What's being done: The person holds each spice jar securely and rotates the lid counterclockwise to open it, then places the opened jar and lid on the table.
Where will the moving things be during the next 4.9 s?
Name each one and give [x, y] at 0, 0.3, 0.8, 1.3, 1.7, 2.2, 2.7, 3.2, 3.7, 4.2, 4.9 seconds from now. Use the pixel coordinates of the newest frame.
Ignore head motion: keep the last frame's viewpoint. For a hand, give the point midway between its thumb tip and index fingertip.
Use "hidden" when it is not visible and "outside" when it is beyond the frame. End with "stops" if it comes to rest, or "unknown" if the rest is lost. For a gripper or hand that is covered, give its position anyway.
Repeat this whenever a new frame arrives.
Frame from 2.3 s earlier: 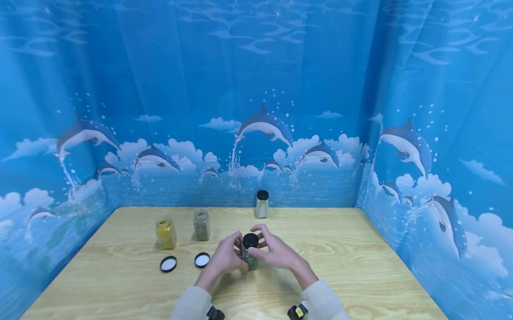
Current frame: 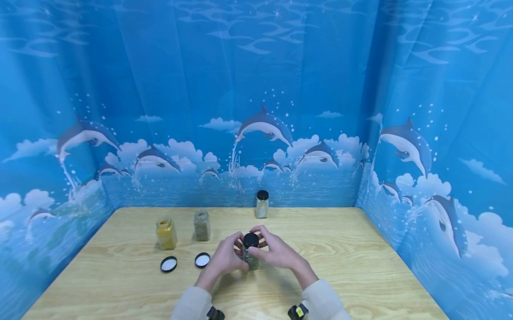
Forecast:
black lid of the green herb jar: [251, 240] [251, 240] [251, 240] [251, 239] [251, 239] [251, 239] [251, 239] [251, 240] [251, 239] [252, 237] [261, 234]
right hand: [248, 240] [249, 241] [249, 241] [249, 240] [249, 242] [249, 240] [249, 239] [249, 241] [249, 240] [252, 237] [260, 236]

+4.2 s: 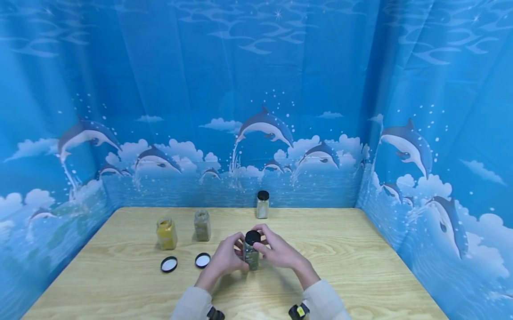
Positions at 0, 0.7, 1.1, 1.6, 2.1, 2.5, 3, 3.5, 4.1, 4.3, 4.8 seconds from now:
glass jar of green herbs: [251, 256] [243, 251] [234, 244] [230, 238] stops
black lid of the green herb jar: [252, 237] [262, 235] [256, 244] [239, 260] [233, 272] stops
jar of white spice with black lid: [263, 204] [263, 204] [263, 204] [263, 204] [263, 204] [263, 204] [263, 204] [263, 204] [263, 205] [264, 207] [266, 221]
left hand: [247, 260] [239, 255] [230, 249] [225, 242] [223, 240] [226, 229] [242, 208] [254, 197] [261, 200] [262, 203] [263, 215]
right hand: [252, 237] [260, 236] [250, 245] [234, 265] [229, 277] [227, 278] [248, 256] [270, 241] [275, 239] [276, 238] [281, 237]

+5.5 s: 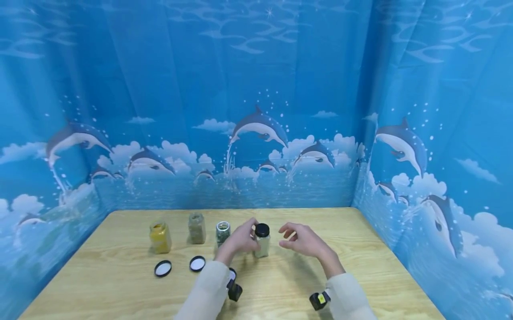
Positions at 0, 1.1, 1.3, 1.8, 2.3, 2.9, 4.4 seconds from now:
left hand: [259, 240] [259, 247] [258, 247] [257, 249] stops
right hand: [279, 240] [266, 236] [264, 237] [262, 238] stops

